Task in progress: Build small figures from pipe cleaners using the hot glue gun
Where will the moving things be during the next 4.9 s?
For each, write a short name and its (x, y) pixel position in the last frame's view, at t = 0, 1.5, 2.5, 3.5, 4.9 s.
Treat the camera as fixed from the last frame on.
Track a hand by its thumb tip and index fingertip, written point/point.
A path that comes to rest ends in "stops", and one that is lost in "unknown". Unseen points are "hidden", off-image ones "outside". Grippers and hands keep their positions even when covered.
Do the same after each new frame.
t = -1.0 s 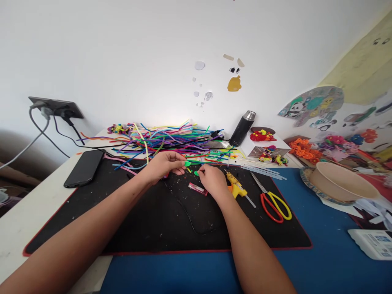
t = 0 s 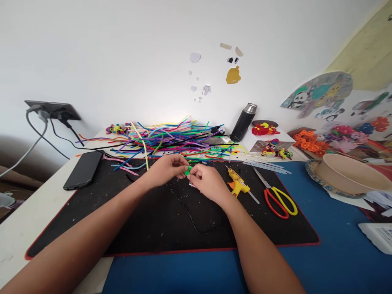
right hand: (189, 176)/(190, 178) (188, 171)/(190, 176) (192, 166)/(191, 168) (192, 164)/(193, 170) (188, 168)/(192, 175)

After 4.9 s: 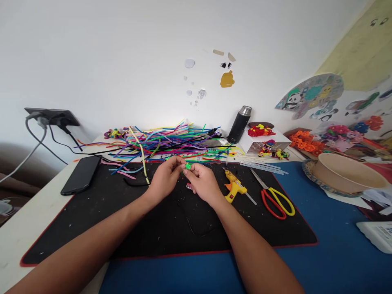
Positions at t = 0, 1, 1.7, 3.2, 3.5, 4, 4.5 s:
left hand: (184, 165)/(185, 166) (191, 165)/(187, 168) (193, 170)/(188, 171) (192, 168)/(186, 169) (189, 165)/(185, 164) stops
right hand: (184, 170)/(189, 177) (190, 164)/(190, 173) (190, 166)/(191, 172) (191, 168)/(190, 173) (196, 171)/(196, 175) (197, 174)/(197, 175) (190, 168)/(189, 172)

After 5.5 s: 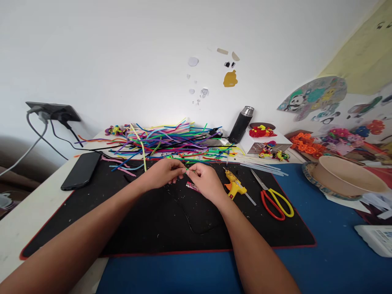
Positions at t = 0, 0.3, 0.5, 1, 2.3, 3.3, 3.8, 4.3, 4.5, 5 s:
green pipe cleaner figure: (187, 169) (187, 166) (188, 166) (188, 167) (188, 167) (187, 169) (185, 163) (187, 165) (187, 164) (192, 161)
left hand: (189, 171)/(184, 177) (189, 167)/(184, 172) (189, 168)/(185, 172) (190, 168)/(185, 171) (190, 169)/(183, 173) (188, 170)/(181, 175) (187, 166)/(180, 169) (191, 166)/(184, 172) (191, 166)/(183, 173) (189, 165)/(186, 170)
right hand: (188, 172)/(188, 175) (189, 167)/(188, 172) (189, 169)/(189, 174) (189, 168)/(189, 174) (189, 165)/(187, 169) (186, 173)/(183, 172) (188, 166)/(187, 168) (189, 166)/(189, 173) (189, 166)/(190, 173) (196, 161)/(196, 168)

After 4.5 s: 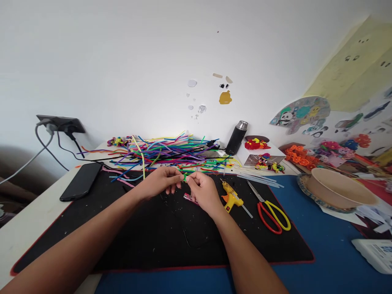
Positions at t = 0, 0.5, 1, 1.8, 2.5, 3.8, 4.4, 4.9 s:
green pipe cleaner figure: (185, 176) (189, 172) (195, 169) (187, 175) (181, 180) (181, 180) (179, 183) (181, 180)
left hand: (188, 178)/(181, 184) (187, 176)/(184, 181) (191, 183)/(193, 183) (181, 175)/(175, 174) (183, 181)/(183, 179) (182, 177)/(177, 188) (182, 179)/(174, 189) (182, 181)/(178, 187)
right hand: (186, 177)/(187, 184) (193, 172)/(194, 179) (198, 168)/(197, 175) (191, 174)/(192, 181) (194, 185)/(194, 190) (185, 181)/(184, 186) stops

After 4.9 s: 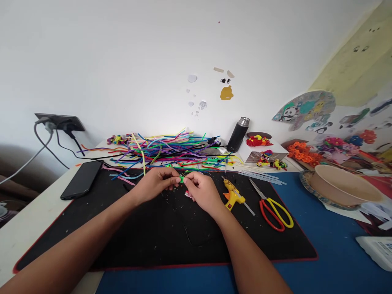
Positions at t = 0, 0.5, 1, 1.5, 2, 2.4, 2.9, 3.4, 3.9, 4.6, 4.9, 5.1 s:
small green pipe cleaner piece: (193, 183) (193, 183) (193, 183) (193, 183) (193, 183) (193, 183) (193, 183) (193, 183) (193, 183) (192, 185) (189, 179) (187, 177)
left hand: (183, 179)/(179, 185) (185, 181)/(178, 186) (184, 179)/(178, 186) (187, 177)/(179, 185) (186, 179)/(190, 176) (182, 180)/(187, 179) (186, 174)/(182, 182) (184, 179)/(179, 181) (182, 177)/(177, 179) (184, 176)/(177, 179) (184, 178)/(177, 180) (185, 182)/(179, 184)
right hand: (185, 180)/(184, 185) (184, 179)/(184, 186) (182, 180)/(184, 185) (184, 178)/(185, 185) (187, 174)/(189, 182) (185, 176)/(188, 184) (185, 176)/(188, 183) (184, 178)/(186, 184) (199, 178)/(197, 179) (196, 184)/(196, 186) (191, 179)/(193, 183) (191, 177)/(192, 180)

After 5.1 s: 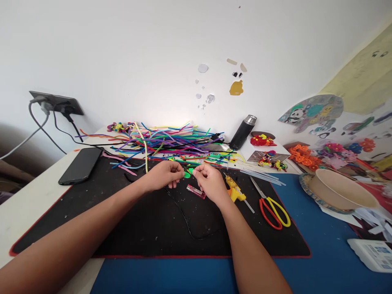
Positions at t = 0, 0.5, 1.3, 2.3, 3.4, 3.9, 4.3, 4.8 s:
left hand: (188, 176)/(182, 177) (191, 179)/(184, 180) (193, 177)/(189, 173) (194, 169)/(188, 169) (196, 176)/(190, 176) (195, 174)/(190, 176) (194, 172)/(189, 175) (191, 174)/(185, 176)
right hand: (194, 171)/(195, 174) (192, 174)/(193, 176) (192, 174)/(192, 177) (189, 172)/(189, 174) (191, 169)/(192, 175) (192, 169)/(192, 174) (192, 169)/(191, 174) (189, 175)/(185, 172)

